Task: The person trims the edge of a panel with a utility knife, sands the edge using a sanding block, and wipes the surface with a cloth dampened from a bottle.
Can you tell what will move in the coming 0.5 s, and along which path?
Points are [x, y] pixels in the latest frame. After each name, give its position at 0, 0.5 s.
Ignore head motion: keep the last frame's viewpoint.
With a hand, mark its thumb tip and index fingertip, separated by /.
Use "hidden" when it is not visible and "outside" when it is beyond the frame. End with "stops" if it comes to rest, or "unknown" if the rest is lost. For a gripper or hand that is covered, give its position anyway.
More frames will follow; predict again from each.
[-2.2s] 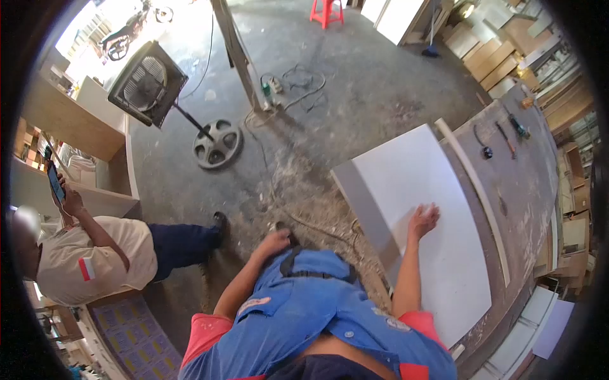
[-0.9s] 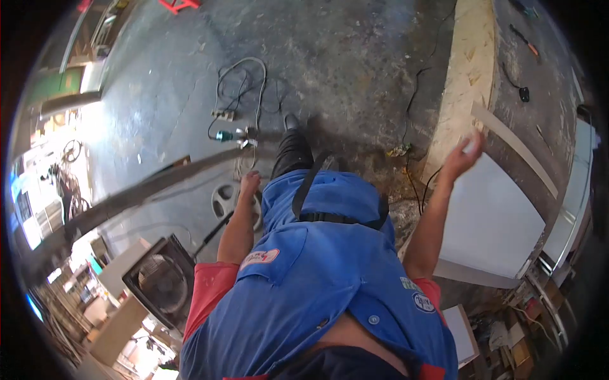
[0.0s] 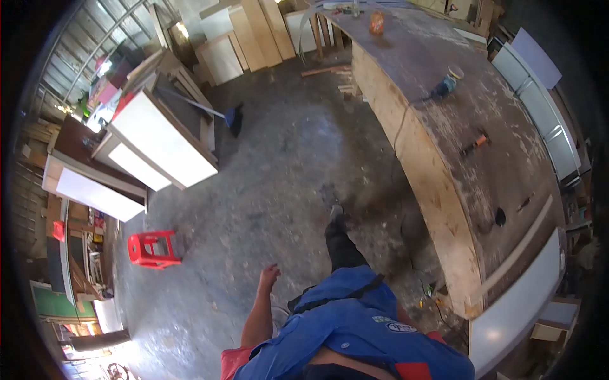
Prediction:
left hand: [278, 266]/[279, 263] [272, 213]/[271, 213]
right hand: [387, 291]/[389, 292] [344, 115]/[345, 117]

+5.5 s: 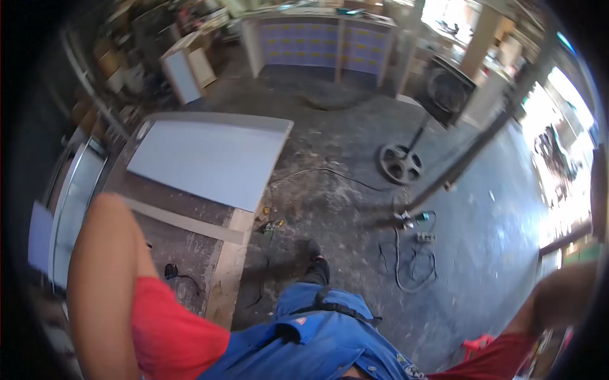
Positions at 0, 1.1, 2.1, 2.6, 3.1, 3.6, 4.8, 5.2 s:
red utility knife: hidden [400, 155] [305, 90] [254, 80] [229, 92] hidden [204, 90] [209, 90]
white and maroon sanding block: [144, 130] [144, 130] [144, 130] [144, 130] [144, 130] [132, 120] [169, 111] [169, 109]

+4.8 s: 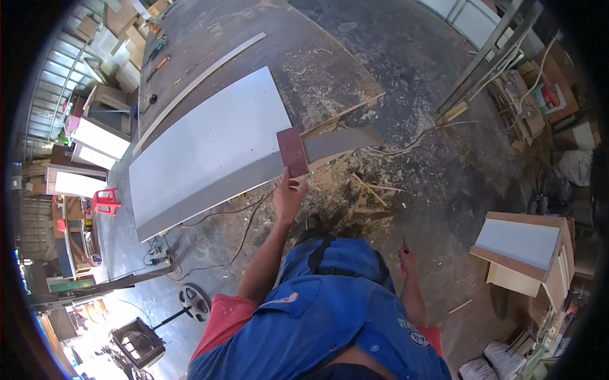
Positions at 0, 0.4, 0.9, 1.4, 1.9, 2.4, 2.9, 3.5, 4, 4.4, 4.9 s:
red utility knife: [403, 256] [388, 262] [373, 226] [342, 192] [317, 173] [304, 161] [298, 167] [306, 168] [310, 180] [309, 175] [308, 172]
white and maroon sanding block: [292, 152] [294, 153] [301, 161] [288, 154] [265, 154] [237, 191] [223, 200] [268, 182] [256, 187] [259, 188] [254, 191]
left hand: [305, 183]/[287, 166] [292, 137]/[281, 122] [297, 135]/[289, 122] [292, 135]/[285, 123] [282, 134]/[270, 126] [243, 150]/[239, 137] [229, 156]/[223, 138] [275, 147]/[268, 131] [263, 151]/[255, 134] [264, 153]/[257, 136] [258, 150]/[252, 138]
right hand: [398, 245]/[399, 248] [385, 260]/[384, 263] [372, 224]/[371, 221] [346, 187]/[337, 189] [323, 176]/[311, 175] [310, 167]/[300, 166] [303, 173]/[295, 166] [313, 177]/[305, 173] [316, 189]/[309, 182] [314, 179]/[307, 175] [312, 164]/[300, 171]

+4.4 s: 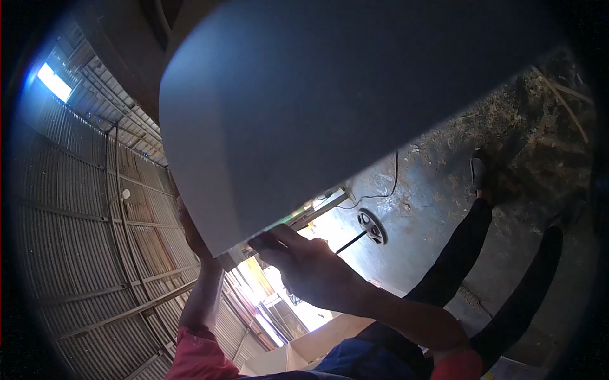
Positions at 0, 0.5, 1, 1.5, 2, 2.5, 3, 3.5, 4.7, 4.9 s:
red utility knife: [265, 243] [255, 243] [255, 250] [265, 263] [266, 263] [267, 263] [267, 263] [322, 300] outside outside
white and maroon sanding block: [227, 260] [228, 260] [228, 262] [230, 261] [230, 266] [231, 265] [230, 260] [235, 211] [249, 209] [242, 206]
grey laminate strip offcut: [314, 100] [314, 100] [314, 100] [314, 100] [314, 100] [314, 100] [314, 100] [314, 100] [274, 333] [157, 331]
left hand: [208, 211]/[188, 193] [200, 211]/[192, 193] [197, 213]/[189, 184] [197, 217]/[184, 194] [202, 220]/[186, 195] [191, 215]/[180, 187] [196, 211]/[183, 187] [202, 186]/[180, 159] [231, 195]/[217, 184] [221, 188]/[207, 179]
right hand: [268, 259]/[263, 243] [242, 234]/[251, 234] [254, 252]/[243, 238] [285, 284]/[278, 271] [246, 239]/[252, 233] [245, 248]/[245, 231] [286, 283]/[276, 272] [296, 299]/[313, 293] [273, 350]/[285, 378] [226, 362]/outside

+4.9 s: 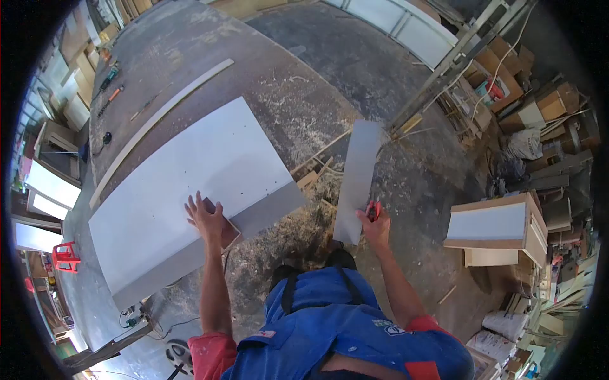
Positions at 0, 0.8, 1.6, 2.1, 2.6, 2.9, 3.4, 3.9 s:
red utility knife: [373, 210] [322, 276] outside outside outside outside outside outside
grey laminate strip offcut: [358, 180] [265, 317] outside outside outside outside hidden hidden
left hand: [215, 202]/[198, 190] [302, 319]/[294, 308] outside outside outside outside outside outside
right hand: [360, 212]/[368, 213] [324, 278]/[319, 275] outside outside outside outside outside outside

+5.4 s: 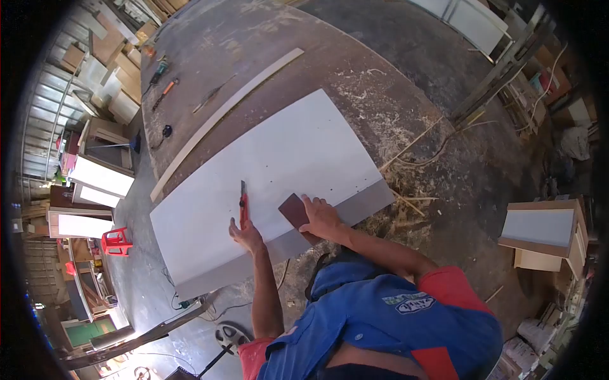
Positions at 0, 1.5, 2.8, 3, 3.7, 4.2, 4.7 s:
white and maroon sanding block: [300, 217] [389, 211] [391, 207] [389, 204] [393, 216] [384, 205] [399, 227]
left hand: [246, 219]/[234, 215] [326, 164]/[307, 155] stops
right hand: [301, 225]/[307, 193] [387, 199]/[384, 193] [387, 197]/[383, 196] [386, 198]/[383, 196] [390, 206]/[388, 203] [382, 195]/[381, 192] [391, 209]/[388, 203]

